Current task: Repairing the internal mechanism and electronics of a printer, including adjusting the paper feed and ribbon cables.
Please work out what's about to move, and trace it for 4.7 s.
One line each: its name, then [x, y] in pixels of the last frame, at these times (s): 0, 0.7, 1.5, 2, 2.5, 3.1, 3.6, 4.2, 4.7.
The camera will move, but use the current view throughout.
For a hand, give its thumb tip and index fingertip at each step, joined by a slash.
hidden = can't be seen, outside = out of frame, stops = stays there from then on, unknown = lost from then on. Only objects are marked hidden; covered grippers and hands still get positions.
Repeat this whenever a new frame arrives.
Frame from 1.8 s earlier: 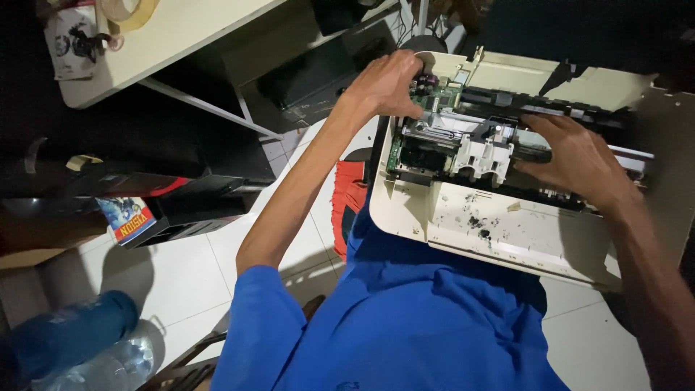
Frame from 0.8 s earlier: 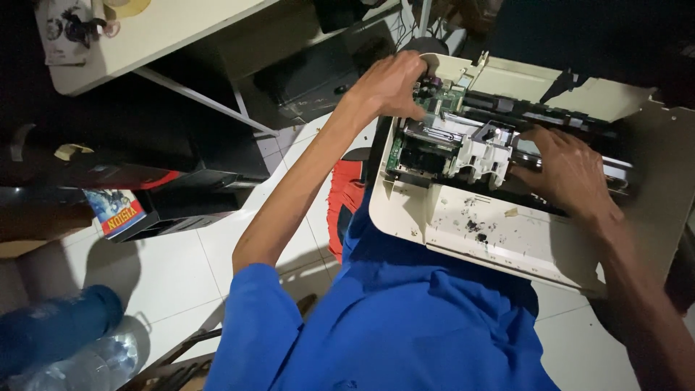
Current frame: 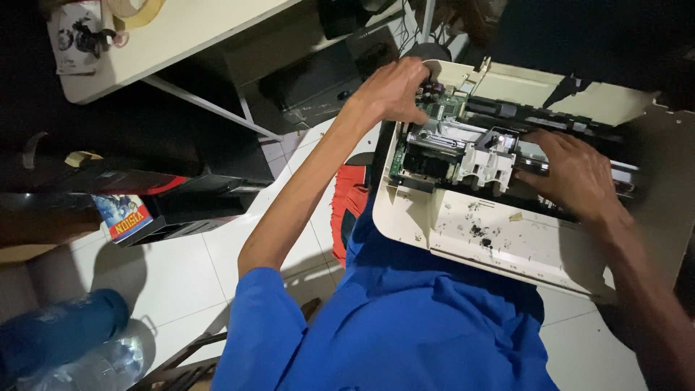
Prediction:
left hand: [424, 121]/[423, 79] [426, 119]/[415, 84] [403, 126]/[423, 75] [412, 127]/[420, 83] [410, 128]/[422, 78] [411, 130]/[422, 79] [410, 126]/[421, 79] stops
right hand: [519, 177]/[528, 139] [518, 175]/[523, 135] [518, 176]/[526, 135] [520, 175]/[526, 134] [520, 175]/[528, 133] [519, 174]/[528, 135] [520, 176]/[526, 134] [525, 181]/[528, 133] [474, 135]/[470, 118]

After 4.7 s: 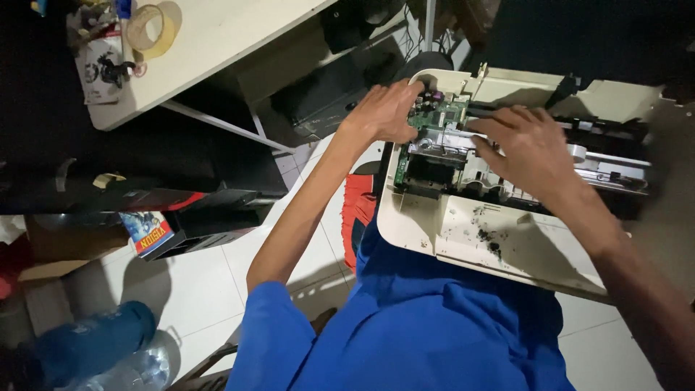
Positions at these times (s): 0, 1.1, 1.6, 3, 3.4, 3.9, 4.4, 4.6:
left hand: [409, 132]/[420, 92] [417, 120]/[424, 87] [420, 116]/[424, 86] [434, 127]/[440, 90] [440, 111]/[446, 86] [436, 110]/[441, 90] [426, 100]/[434, 86] [424, 102]/[435, 89]
right hand: [475, 139]/[471, 123] [463, 124]/[463, 113] [464, 121]/[464, 110] [687, 117]/[694, 104] [665, 173]/[658, 148] [626, 190]/[623, 161] [559, 151]/[560, 132] [497, 142]/[499, 130]

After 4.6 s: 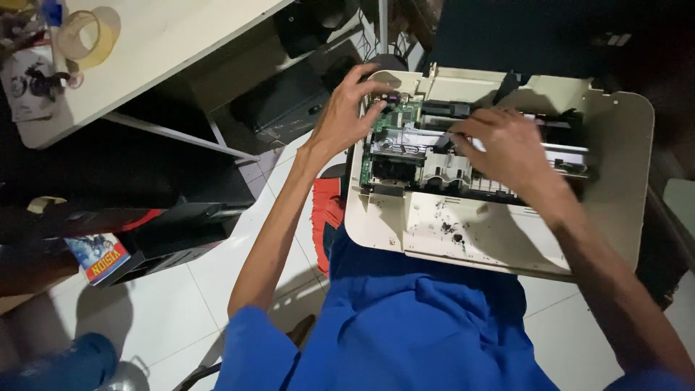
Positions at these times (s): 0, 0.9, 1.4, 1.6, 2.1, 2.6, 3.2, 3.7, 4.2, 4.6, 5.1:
thin ribbon strip: hidden [419, 126] [416, 126] [420, 128] [422, 118] [418, 129] [410, 137] [417, 131] [406, 131] stops
left hand: [382, 104]/[391, 91] [379, 100]/[390, 84] [349, 83]/[361, 63] [364, 102]/[364, 78] [375, 118]/[361, 91] [385, 119]/[381, 68] [384, 135]/[394, 108] [382, 134]/[389, 112] [395, 170]/[396, 158] [387, 154]/[390, 153] [384, 155]/[390, 155]
right hand: [453, 140]/[454, 128] [425, 130]/[432, 123] [424, 128]/[423, 116] [422, 131]/[419, 115] [426, 118]/[425, 104] [423, 132]/[419, 117] [419, 141]/[413, 134] [429, 139]/[421, 128] [410, 135]/[409, 130] [413, 133]/[410, 132] [409, 134]/[404, 130]

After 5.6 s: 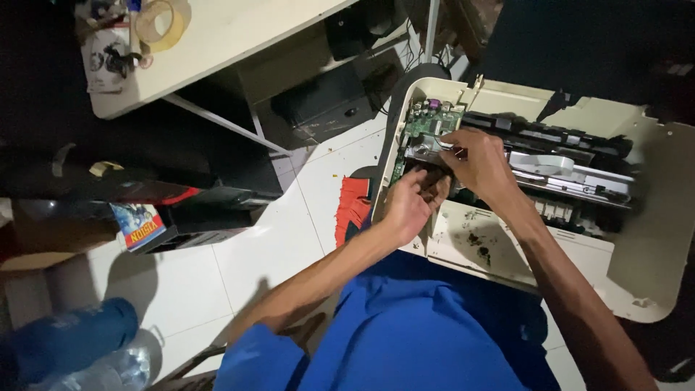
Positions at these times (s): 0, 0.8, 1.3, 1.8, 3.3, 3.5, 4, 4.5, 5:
opened cream inkjet printer: [530, 193] [534, 193] [534, 191] [540, 187] stops
thin ribbon strip: [442, 144] [438, 143] [425, 148] [422, 146] [425, 140] stops
left hand: [426, 171]/[430, 171] [430, 146]/[434, 137] [421, 149]/[418, 142] [418, 140]/[427, 103] [424, 136]/[429, 98] [425, 127]/[431, 94] [423, 141]/[431, 97] stops
right hand: [445, 152]/[441, 137] [442, 151]/[447, 138] [426, 154]/[433, 145] [432, 152]/[424, 147] [431, 139]/[428, 139] [429, 135]/[425, 136] [428, 137]/[428, 139] [438, 150]/[436, 141] [446, 138]/[436, 141]

